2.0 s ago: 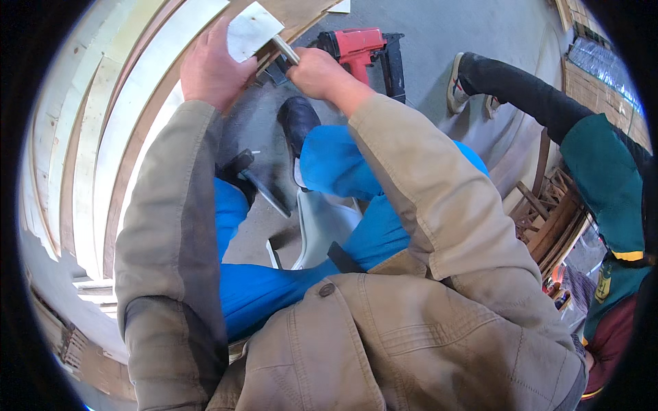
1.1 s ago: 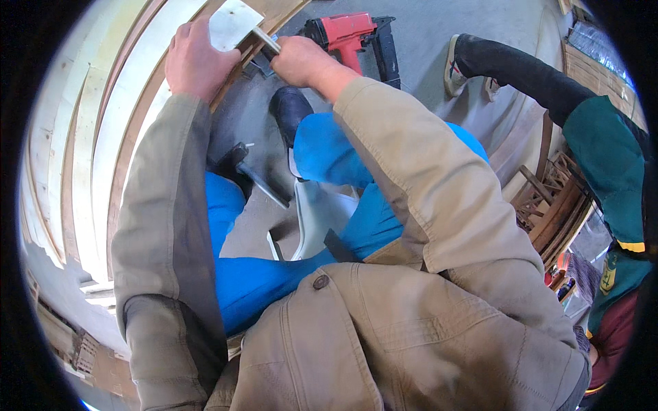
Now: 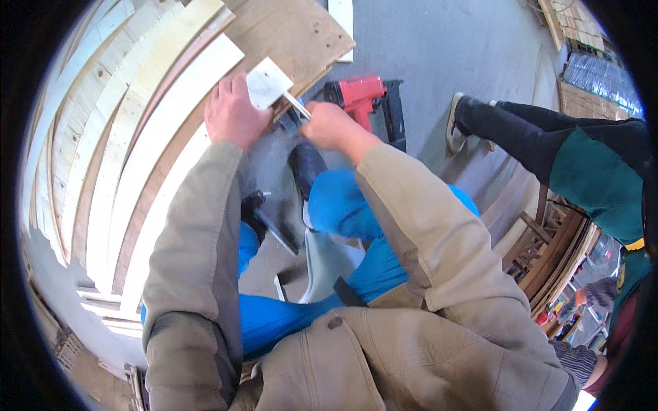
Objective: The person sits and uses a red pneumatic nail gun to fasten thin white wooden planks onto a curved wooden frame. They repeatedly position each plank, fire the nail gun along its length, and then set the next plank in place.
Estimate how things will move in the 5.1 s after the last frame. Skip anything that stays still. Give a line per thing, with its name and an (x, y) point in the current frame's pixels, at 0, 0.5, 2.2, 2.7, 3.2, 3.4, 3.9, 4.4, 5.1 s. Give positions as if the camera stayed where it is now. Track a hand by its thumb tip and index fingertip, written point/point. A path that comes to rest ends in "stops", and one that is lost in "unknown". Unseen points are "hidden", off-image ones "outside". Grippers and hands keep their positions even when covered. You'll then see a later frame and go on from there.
red pneumatic nail gun: (360, 96) (360, 96) (351, 97) (355, 95) (358, 96) (358, 95) (358, 96) (368, 97) (445, 99)
short white wooden block: (297, 106) (304, 10) hidden (283, 4) stops
left hand: (264, 106)/(244, 76) (266, 109)/(248, 76) (250, 108)/(227, 76) (255, 106)/(235, 75) (259, 107)/(238, 75) (260, 107)/(238, 73) (258, 107)/(236, 75) (260, 105)/(238, 75) (259, 98)/(236, 67)
right hand: (297, 129)/(302, 118) (293, 31)/(315, 6) (380, 120)/(393, 116) (386, 127)/(395, 123) (390, 113)/(403, 107) (361, 110)/(378, 104) (344, 130)/(364, 123) (370, 128)/(384, 118) (431, 120)/(430, 113)

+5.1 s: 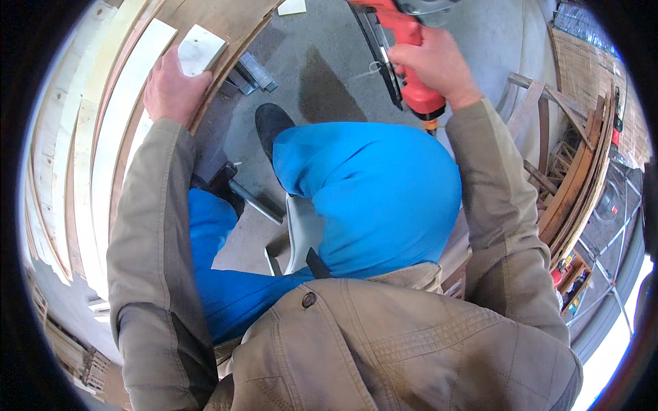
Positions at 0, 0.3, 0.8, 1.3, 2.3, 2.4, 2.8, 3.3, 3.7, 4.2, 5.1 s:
red pneumatic nail gun: (401, 21) outside outside (225, 5) (216, 9) (216, 8) (211, 11) (242, 14) (240, 15) (246, 11) (337, 6)
left hand: (204, 69)/(177, 46) (207, 68)/(179, 42) (207, 72)/(182, 41) (221, 67)/(192, 40) (217, 65)/(195, 44) (216, 64)/(195, 43) (215, 65)/(196, 43) (224, 66)/(195, 42) (218, 67)/(195, 45) (225, 64)/(196, 42) (213, 72)/(179, 38)
right hand: (393, 50)/(392, 44) (383, 19)/outside (292, 25)/(286, 2) (256, 45)/(255, 31) (255, 49)/(241, 38) (256, 51)/(243, 42) (251, 49)/(238, 41) (279, 60)/(262, 52) (278, 61)/(261, 53) (289, 56)/(269, 43) (371, 43)/(367, 39)

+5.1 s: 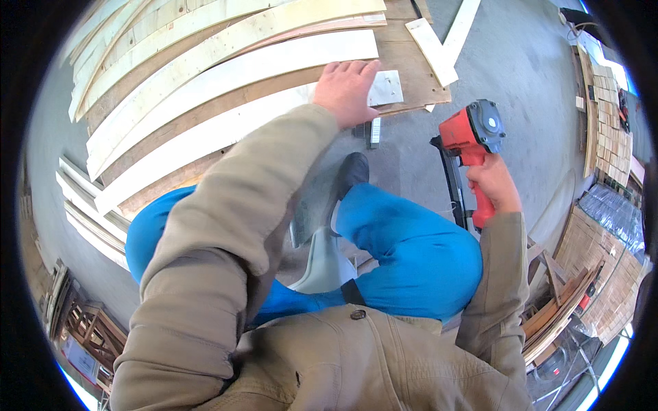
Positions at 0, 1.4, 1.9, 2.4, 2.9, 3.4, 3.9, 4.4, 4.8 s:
red pneumatic nail gun: (469, 136) (442, 108) (440, 115) (448, 117) (447, 117) (447, 118) (444, 118) (448, 119) (451, 119)
left hand: (372, 107)/(376, 63) (193, 153)/(189, 123) (196, 151)/(191, 125) (196, 153)/(191, 122) (196, 149)/(190, 121) (198, 150)/(192, 121) (194, 147)/(187, 122) (190, 147)/(184, 122) (183, 152)/(181, 122)
right hand: (471, 172)/(469, 167) (455, 161)/(453, 150) (453, 167)/(444, 145) (460, 167)/(455, 153) (460, 166)/(455, 152) (459, 168)/(456, 151) (457, 169)/(458, 158) (459, 168)/(461, 160) (461, 167)/(464, 162)

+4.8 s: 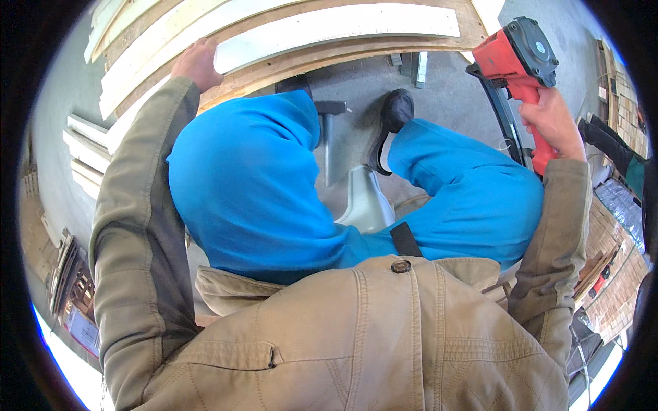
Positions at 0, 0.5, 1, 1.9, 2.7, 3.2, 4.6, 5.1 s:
red pneumatic nail gun: (513, 61) (513, 64) (513, 65) (512, 66) (509, 65) (509, 64) (501, 49) (282, 5)
left hand: (214, 75)/(214, 44) (215, 72)/(215, 46) (222, 73)/(222, 41) (225, 73)/(225, 39) (232, 66)/(240, 29) (255, 60)/(261, 25) (227, 78)/(221, 42) (215, 78)/(212, 47)
right hand: (523, 106)/(522, 104) (523, 107)/(522, 104) (523, 107)/(523, 106) (523, 108)/(522, 103) (521, 108)/(520, 102) (520, 109)/(520, 103) (519, 99)/(511, 82) (321, 50)/(311, 22)

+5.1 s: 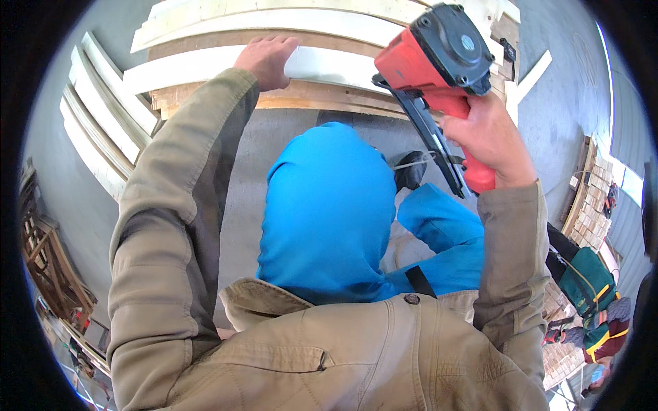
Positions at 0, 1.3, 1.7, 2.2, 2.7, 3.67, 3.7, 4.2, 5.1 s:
red pneumatic nail gun: (432, 67) (340, 39) (371, 45) (373, 39) (378, 48) (383, 67) (382, 67) (399, 69) (528, 153)
right hand: (446, 118)/(439, 92) (365, 91)/(358, 74) (380, 91)/(380, 78) (381, 86)/(378, 74) (388, 94)/(388, 85) (391, 113)/(388, 100) (391, 113)/(388, 101) (409, 114)/(402, 94) (522, 187)/(521, 181)

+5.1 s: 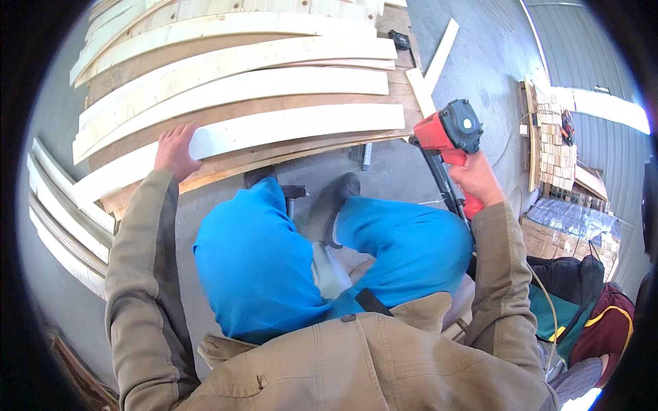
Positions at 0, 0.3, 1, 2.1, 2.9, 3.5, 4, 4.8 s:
red pneumatic nail gun: (447, 134) (432, 164) (443, 142) (367, 102) (366, 100) (375, 112) (374, 118) (448, 133)
right hand: (453, 169)/(451, 163) (434, 193)/(434, 192) (449, 175)/(440, 157) (384, 137)/(374, 123) (381, 138)/(372, 124) (390, 147)/(379, 131) (392, 155)/(381, 141) (444, 165)/(442, 152)

